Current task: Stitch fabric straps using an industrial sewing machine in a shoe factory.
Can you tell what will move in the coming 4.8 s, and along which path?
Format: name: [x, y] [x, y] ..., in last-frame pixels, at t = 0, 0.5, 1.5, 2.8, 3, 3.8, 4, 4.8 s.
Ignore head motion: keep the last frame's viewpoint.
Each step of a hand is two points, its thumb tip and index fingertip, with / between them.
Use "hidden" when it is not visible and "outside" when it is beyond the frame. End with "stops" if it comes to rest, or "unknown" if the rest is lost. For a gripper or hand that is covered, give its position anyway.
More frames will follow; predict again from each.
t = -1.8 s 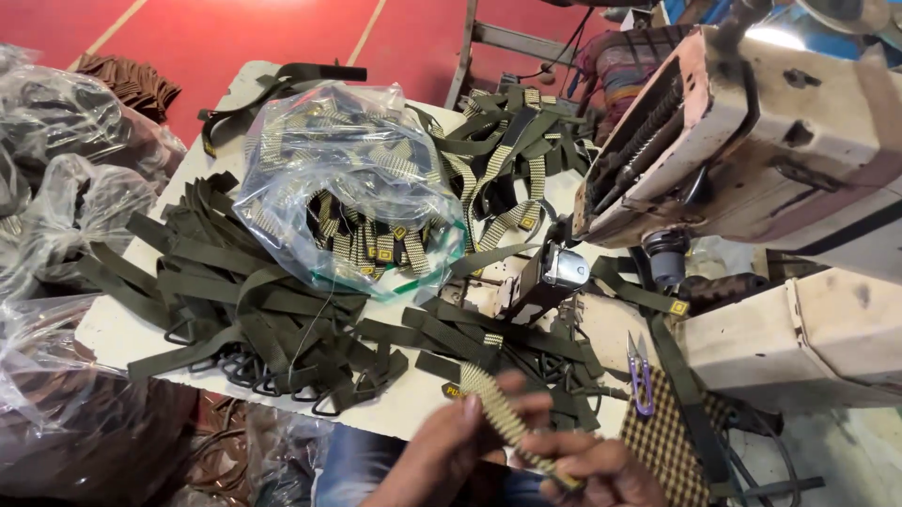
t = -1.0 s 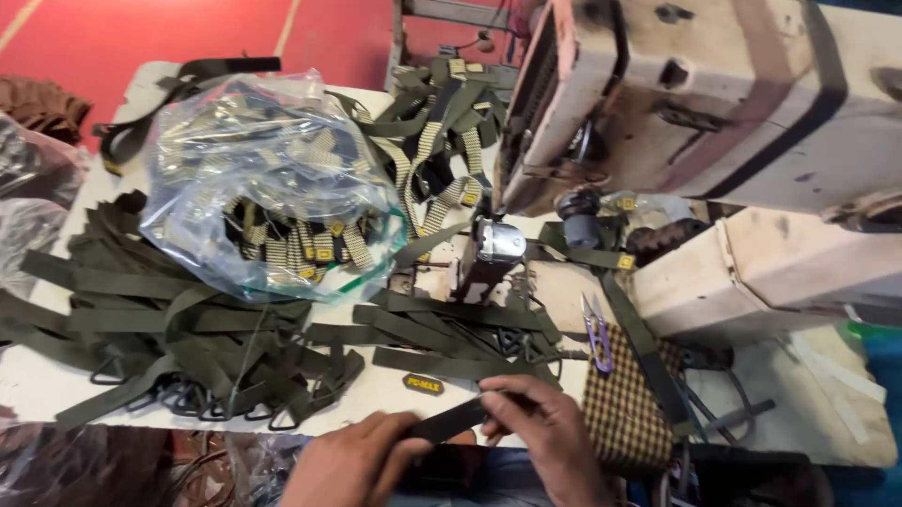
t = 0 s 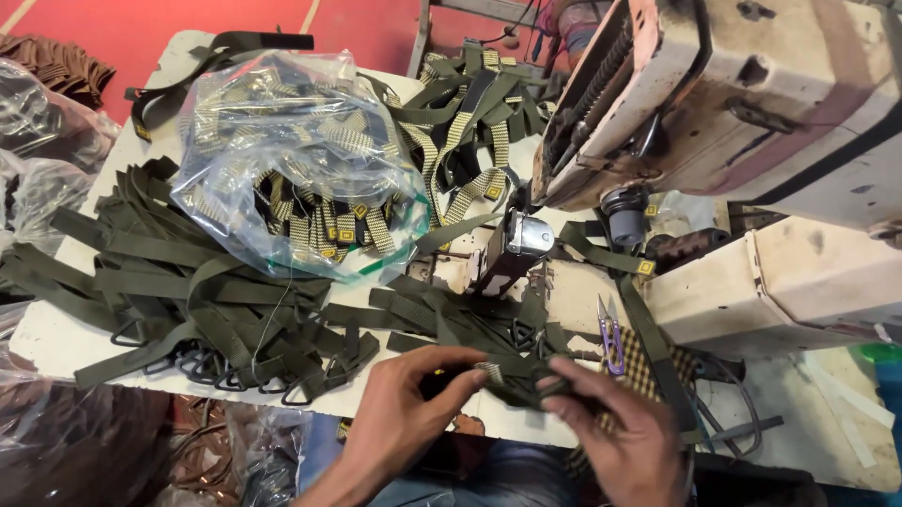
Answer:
striped strap with yellow tag: [486, 373] [488, 399] [494, 403] [510, 390] [512, 384] [392, 310] [378, 248] [368, 243]
olive strap with buckle: [524, 383] [487, 430] [482, 443] [482, 428] [484, 422] [489, 324] [480, 272] [468, 255]
left hand: [479, 380]/[485, 361] [482, 398]/[492, 394] [477, 407]/[488, 396] [483, 405]/[493, 394] [489, 396]/[492, 386] [493, 286]/[489, 289] [496, 229]/[487, 242] [482, 217]/[482, 228]
right hand: [553, 407]/[560, 357] [523, 421]/[515, 379] [507, 412]/[501, 401] [511, 417]/[510, 381] [508, 411]/[508, 379] [518, 304]/[517, 272] [523, 251]/[525, 231] [517, 232]/[523, 212]

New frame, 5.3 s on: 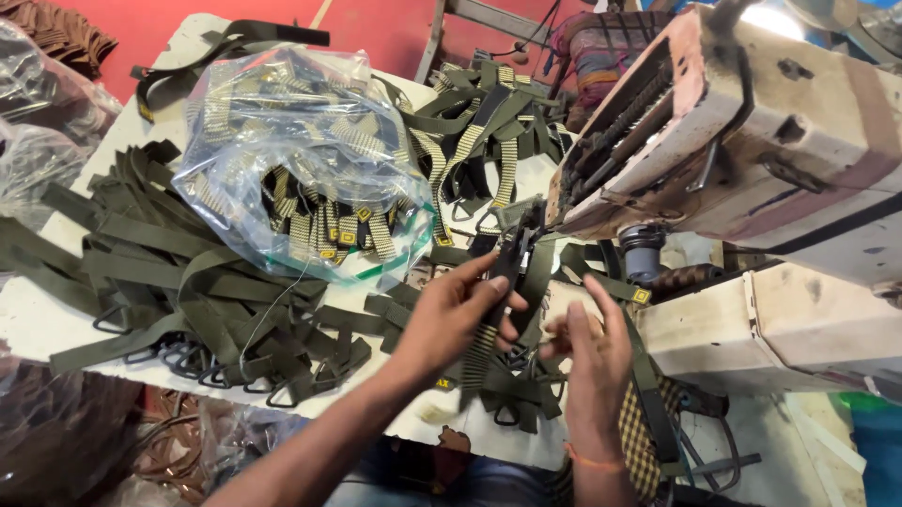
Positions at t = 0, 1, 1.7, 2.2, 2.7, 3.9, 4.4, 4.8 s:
purple thread snips: hidden [584, 397] [457, 301] [479, 284] [622, 376] hidden hidden hidden
striped strap with yellow tag: [486, 331] [497, 362] [497, 362] [497, 362] [497, 362] [551, 307] [548, 306] [517, 246]
olive strap with buckle: [536, 282] [543, 292] [543, 292] [543, 292] [543, 292] [479, 212] [481, 221] [483, 244]
stitched olive and striped strap: [458, 253] [493, 220] [454, 205] [450, 203] [504, 125] [495, 123] stops
left hand: [499, 283]/[503, 251] [487, 239]/[482, 249] [431, 230]/[423, 226] [428, 218]/[417, 209] [489, 136]/[495, 97] [502, 248]/[488, 218] [490, 231]/[492, 189] [487, 280]/[498, 245]
right hand: [578, 308]/[586, 279] [597, 402]/[578, 394] [479, 293]/[446, 309] [495, 283]/[464, 298] [603, 396]/[584, 395] [562, 284]/[534, 249] [562, 280]/[567, 251] [536, 238]/[539, 227]

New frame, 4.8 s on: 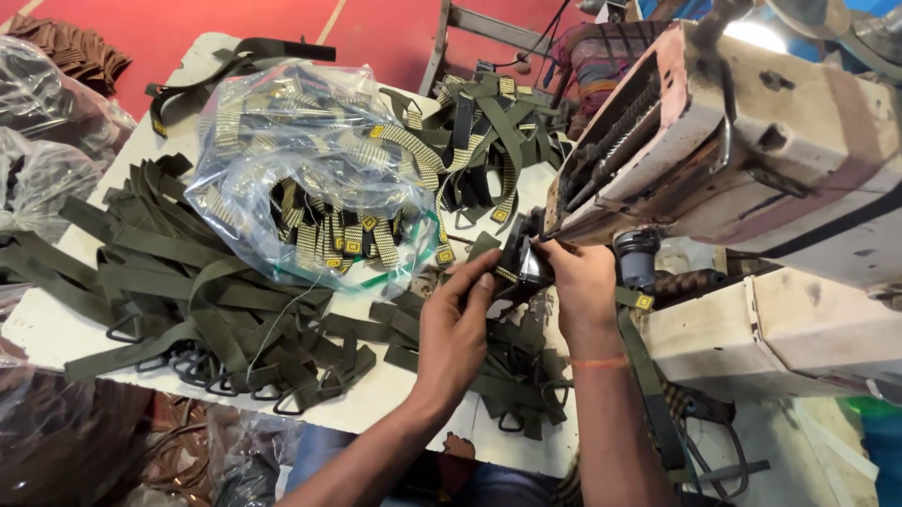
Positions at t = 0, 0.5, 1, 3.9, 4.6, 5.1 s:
striped strap with yellow tag: [516, 251] [506, 248] [513, 247] [455, 248] stops
olive strap with buckle: [483, 249] [481, 256] [487, 253] [467, 233] stops
left hand: [488, 284]/[498, 250] [492, 294]/[492, 253] [498, 286]/[496, 248] [394, 264]/[401, 248] [381, 253]/[376, 239] [381, 257]/[379, 238]
right hand: [536, 242]/[538, 232] [533, 232]/[541, 216] [545, 221]/[552, 207] unknown

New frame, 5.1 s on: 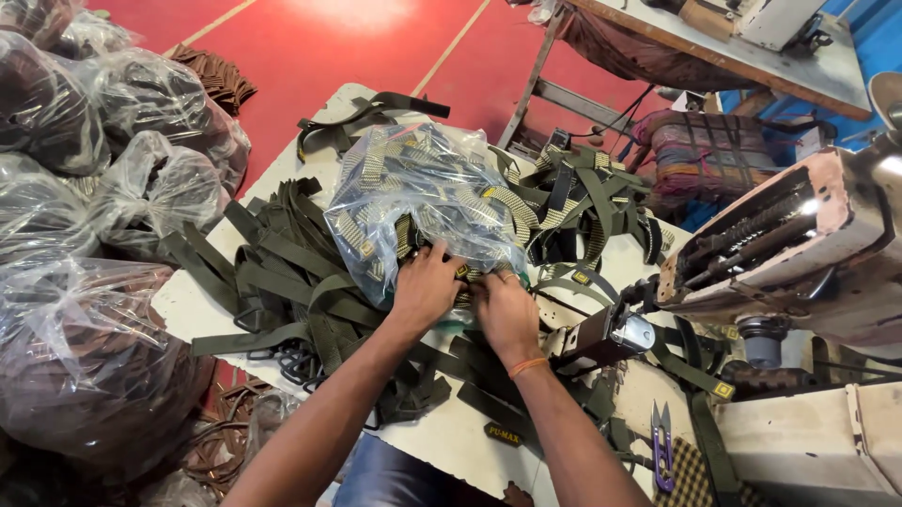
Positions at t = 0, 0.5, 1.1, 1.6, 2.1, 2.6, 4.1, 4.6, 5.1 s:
striped strap with yellow tag: hidden hidden hidden hidden [492, 262] [560, 431] [523, 471] [520, 464] [522, 432]
olive strap with buckle: hidden hidden hidden hidden hidden hidden [543, 418] [543, 418] [567, 440]
clear plastic bag of striped straps: [423, 214] [433, 220] [437, 224] [437, 227] [439, 234] [438, 228] [489, 231] stops
left hand: [460, 286]/[460, 268] [447, 282]/[447, 278] [466, 285]/[455, 296] [459, 278]/[457, 281] [463, 289]/[452, 264] [474, 279]/[479, 267] [521, 472]/[515, 474] [510, 462]/[504, 462] [517, 446]/[511, 444]
right hand: [477, 291]/[481, 280] [497, 247]/[493, 255] [528, 229]/[525, 237] [514, 246]/[510, 251] [517, 251]/[505, 253] [625, 449]/[616, 428] [647, 438]/[642, 433] [706, 473]/[712, 454] [620, 480]/[624, 467]

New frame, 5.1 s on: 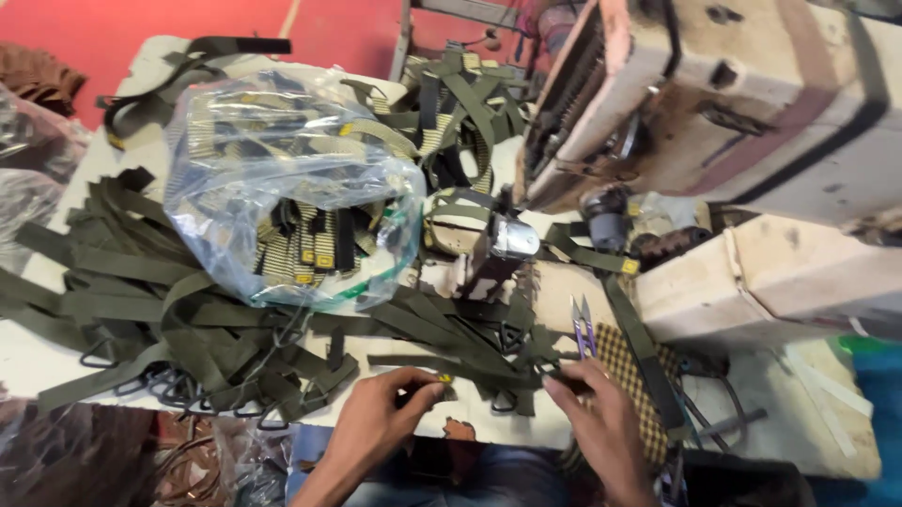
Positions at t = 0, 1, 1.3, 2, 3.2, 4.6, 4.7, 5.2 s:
striped strap with yellow tag: [438, 379] [471, 397] [480, 406] [483, 416] [491, 395] [369, 254] [366, 256] [357, 261]
olive strap with buckle: [479, 373] [455, 434] [462, 440] [464, 446] [469, 433] [453, 272] [451, 272] [447, 266]
left hand: [434, 394]/[432, 393] [463, 405]/[464, 381] [471, 409]/[475, 389] [470, 420]/[473, 410] [468, 405]/[475, 394] [472, 232]/[467, 242] [471, 230]/[467, 241] [467, 225]/[467, 233]
right hand: [545, 391]/[550, 377] [486, 422]/[478, 392] [491, 423]/[481, 399] [487, 424]/[470, 405] [486, 418]/[479, 399] [504, 244]/[504, 229] [504, 241]/[502, 227] [503, 230]/[510, 221]

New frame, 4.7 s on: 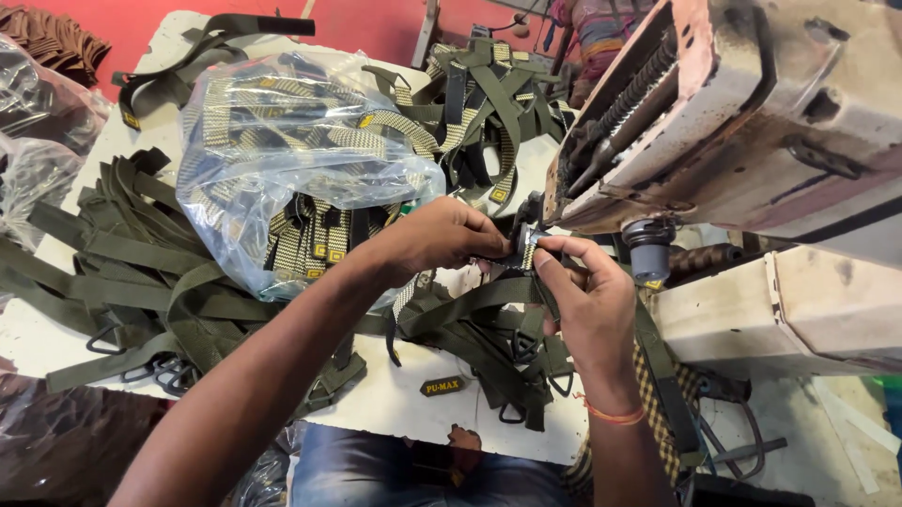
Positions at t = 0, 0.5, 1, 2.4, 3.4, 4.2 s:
purple thread snips: [614, 365] [614, 365] [614, 365] [520, 404] [461, 352] [473, 369]
striped strap with yellow tag: [486, 207] [486, 207] [486, 207] [463, 238] [443, 228] [432, 177]
olive strap with buckle: [488, 196] [488, 196] [488, 196] [484, 230] [480, 236] [468, 164]
striped strap with yellow tag: [403, 296] [391, 299] [469, 338] [449, 435] stops
olive strap with buckle: [486, 294] [481, 287] [536, 273] [536, 302] stops
left hand: [507, 244]/[502, 255] [503, 238]/[502, 245] [494, 278]/[497, 249] [454, 266]/[450, 252] [430, 258]/[421, 249] [415, 219]/[408, 231]
right hand: [544, 259]/[543, 244] [544, 246]/[550, 235] [613, 291]/[606, 274] [514, 428]/[483, 428] [474, 333]/[452, 381] [487, 364]/[467, 408]

